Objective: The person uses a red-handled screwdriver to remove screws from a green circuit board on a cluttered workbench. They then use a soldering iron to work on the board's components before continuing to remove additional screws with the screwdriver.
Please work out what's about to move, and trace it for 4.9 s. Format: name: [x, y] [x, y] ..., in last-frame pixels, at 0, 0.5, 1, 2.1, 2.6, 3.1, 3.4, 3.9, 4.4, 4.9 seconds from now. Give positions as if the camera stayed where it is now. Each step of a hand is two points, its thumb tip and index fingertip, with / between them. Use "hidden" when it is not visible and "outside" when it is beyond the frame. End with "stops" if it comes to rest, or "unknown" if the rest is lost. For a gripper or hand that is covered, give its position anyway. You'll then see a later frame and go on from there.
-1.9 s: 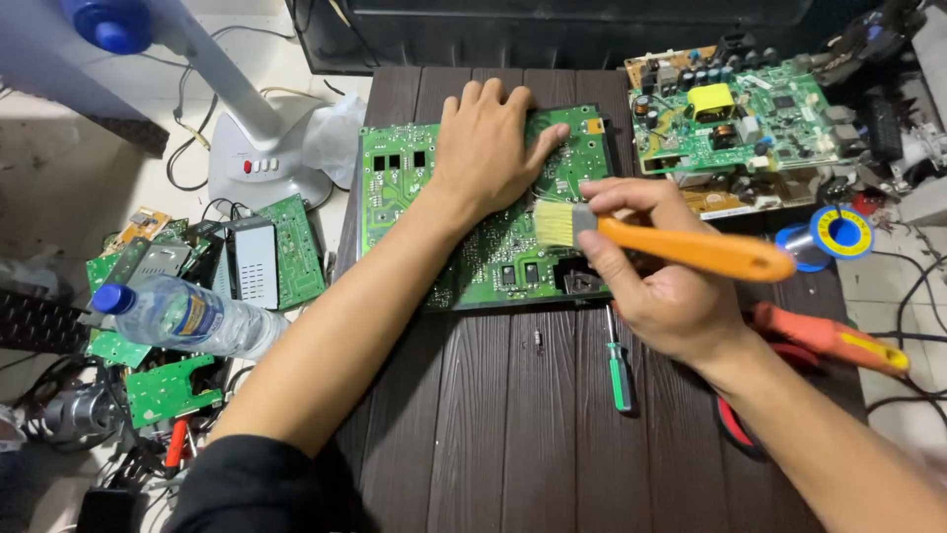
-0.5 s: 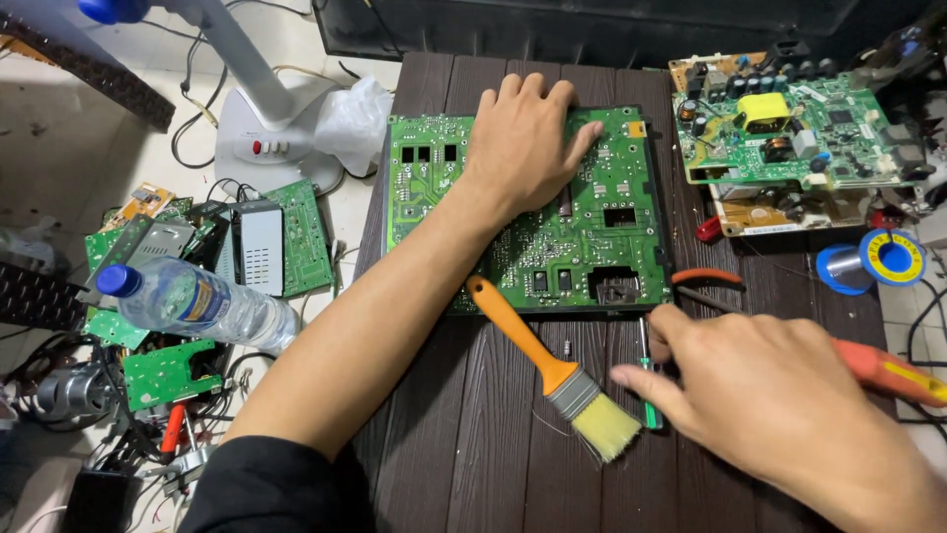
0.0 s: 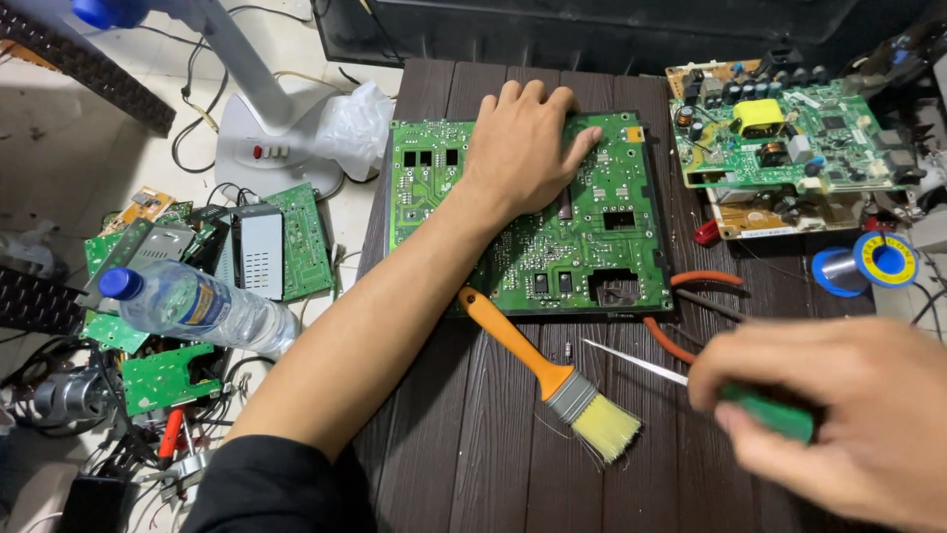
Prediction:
green-handled screwdriver: [718, 391] [589, 308] [629, 227] [572, 230] [683, 215] [660, 368] stops
red-handled screwdriver: [707, 234] [707, 234] [707, 234] [707, 234] [707, 234] [707, 234] [707, 234] [714, 242] [723, 252] [735, 267]
orange-red soldering iron: [858, 362] [858, 362] [858, 362] [858, 362] [858, 362] [858, 362] [808, 335] hidden hidden hidden
right hand: [718, 410]/[702, 412] [554, 337]/[542, 310] [622, 236]/[644, 201] [562, 242]/[566, 203] [645, 233]/[657, 208] [805, 268]/[775, 251] [792, 338]/[793, 315] [747, 264]/[693, 225] [707, 276]/[686, 253] [717, 292]/[749, 242]

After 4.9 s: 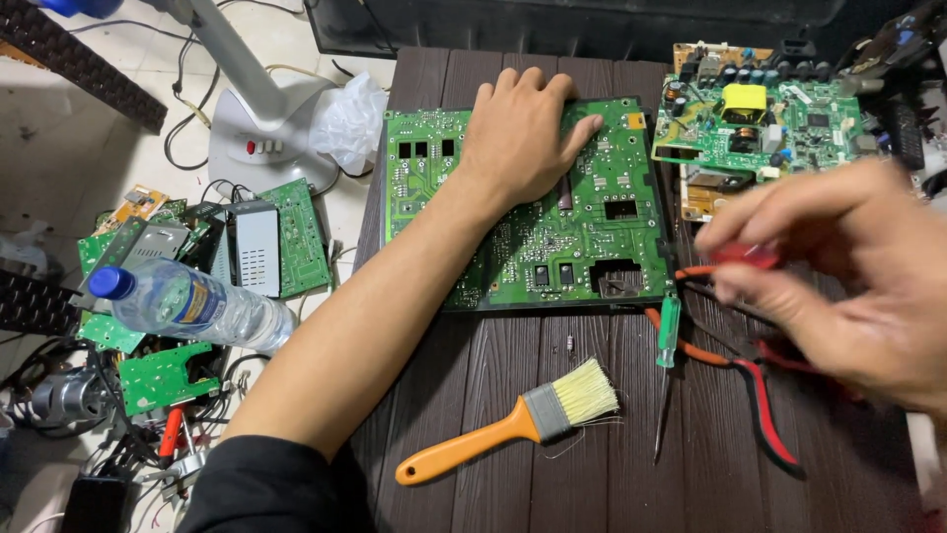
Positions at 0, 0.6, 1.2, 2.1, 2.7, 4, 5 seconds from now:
red-handled screwdriver: [744, 256] [576, 218] [601, 212] [596, 211] [585, 204] hidden [583, 192]
right hand: [724, 282]/[758, 229] [576, 215]/[557, 191] [568, 232]/[565, 201] [574, 214]/[574, 187] [560, 209]/[550, 159] [523, 212]/[603, 179] [527, 188]/[588, 209]

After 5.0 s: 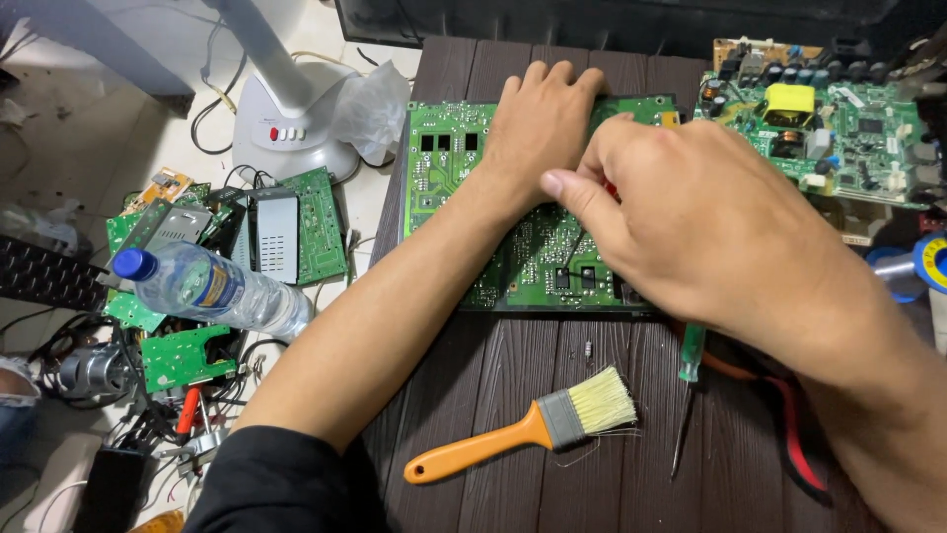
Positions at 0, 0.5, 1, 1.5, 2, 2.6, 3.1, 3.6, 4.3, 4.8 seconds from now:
red-handled screwdriver: [611, 192] [617, 197] [622, 201] [628, 205] [606, 195] [610, 199] [622, 198] [603, 211] [596, 229] [602, 224]
right hand: [553, 187]/[616, 211] [566, 194]/[681, 218] [558, 209]/[628, 203] [553, 201]/[685, 222] [540, 208]/[639, 231] [569, 208]/[658, 226] [603, 227]/[651, 190] [584, 230]/[583, 215] [552, 280]/[577, 207] [577, 244]/[587, 212]

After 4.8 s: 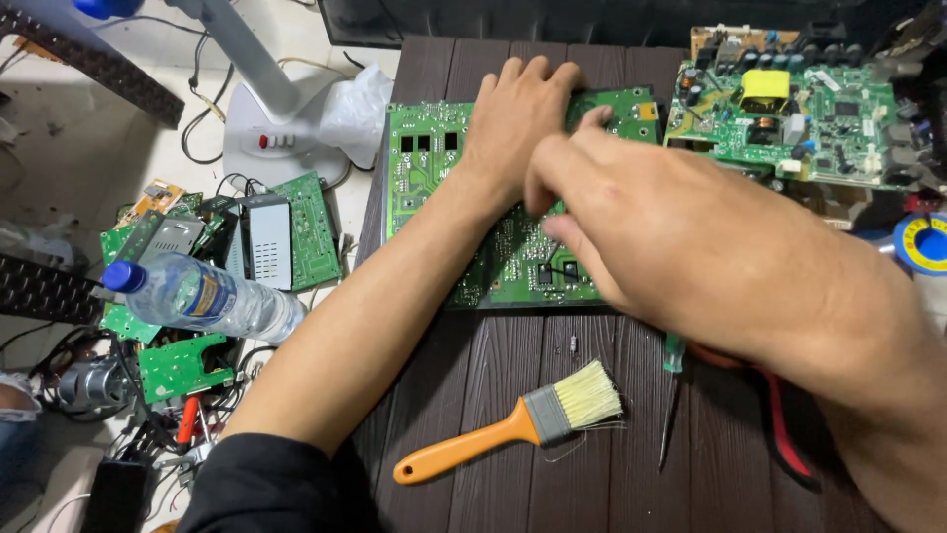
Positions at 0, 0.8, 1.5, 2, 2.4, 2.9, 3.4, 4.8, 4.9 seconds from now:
red-handled screwdriver: [574, 217] [583, 209] [592, 191] [599, 192] [597, 189] hidden hidden [599, 195] [607, 192]
right hand: [552, 237]/[560, 205] [583, 236]/[563, 214] [589, 214]/[574, 206] [590, 207]/[585, 194] [583, 208]/[583, 192] [537, 195]/[491, 210] [598, 232]/[583, 259] [619, 180]/[608, 148] [588, 198]/[605, 171]

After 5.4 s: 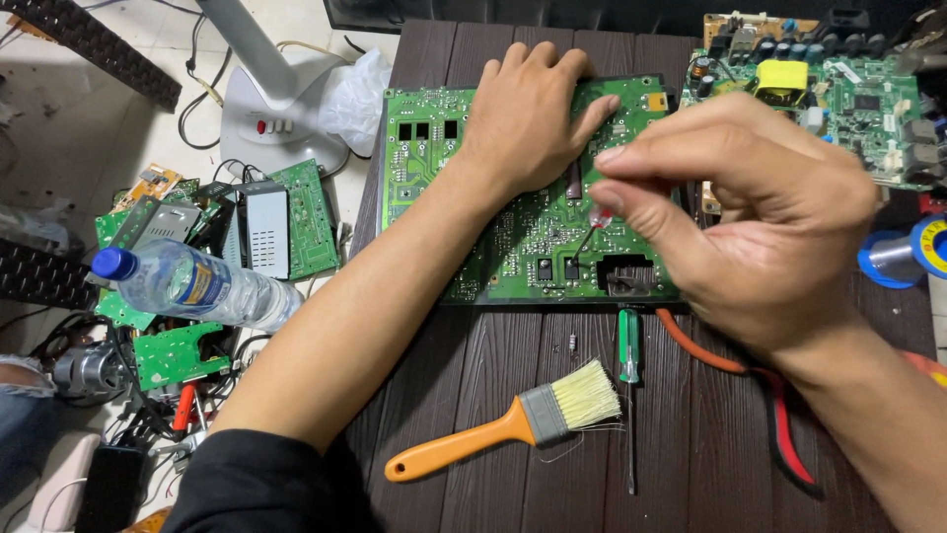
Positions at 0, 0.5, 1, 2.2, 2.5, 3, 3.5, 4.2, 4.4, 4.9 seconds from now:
red-handled screwdriver: [602, 212] [603, 212] [603, 205] [609, 187] [613, 181] [613, 195] [613, 185] hidden hidden hidden
right hand: [591, 174]/[612, 162] [603, 176]/[607, 166] [620, 171]/[601, 151] [612, 174]/[612, 135] [584, 191]/[606, 147] [591, 184]/[625, 163] [599, 189]/[602, 148] [568, 259]/[573, 251] [568, 268]/[590, 255] [583, 263]/[569, 247]

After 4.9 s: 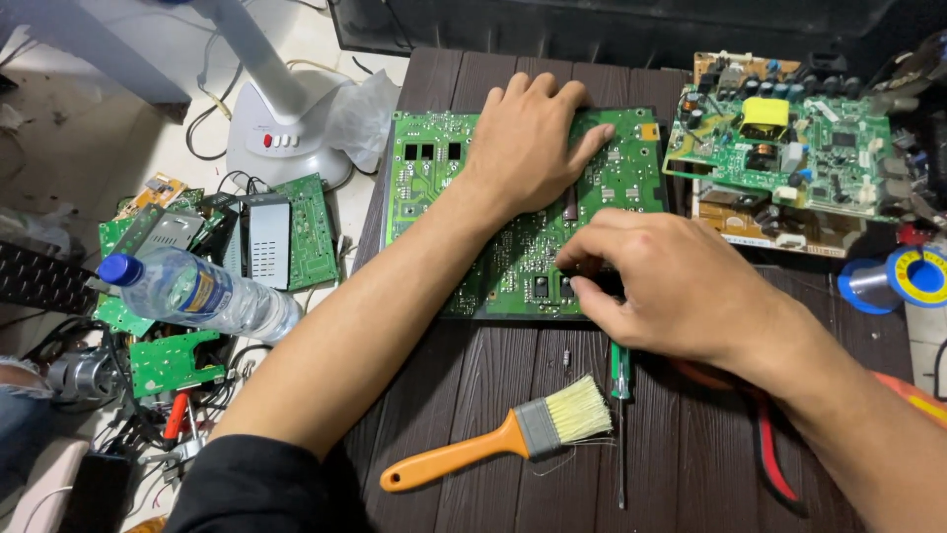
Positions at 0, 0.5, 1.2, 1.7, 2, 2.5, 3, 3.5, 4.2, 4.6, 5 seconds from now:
small metal screw: [567, 281] [566, 278] [565, 280] [545, 319] [530, 346] stops
right hand: [577, 282]/[565, 267] [580, 277]/[565, 269] [564, 290]/[574, 271] [531, 318]/[534, 310] [551, 285]/[546, 269] [543, 288]/[549, 274] [541, 287]/[556, 274] [541, 287]/[549, 274] [539, 287]/[552, 269] [546, 283]/[550, 269] [560, 279]/[541, 268]

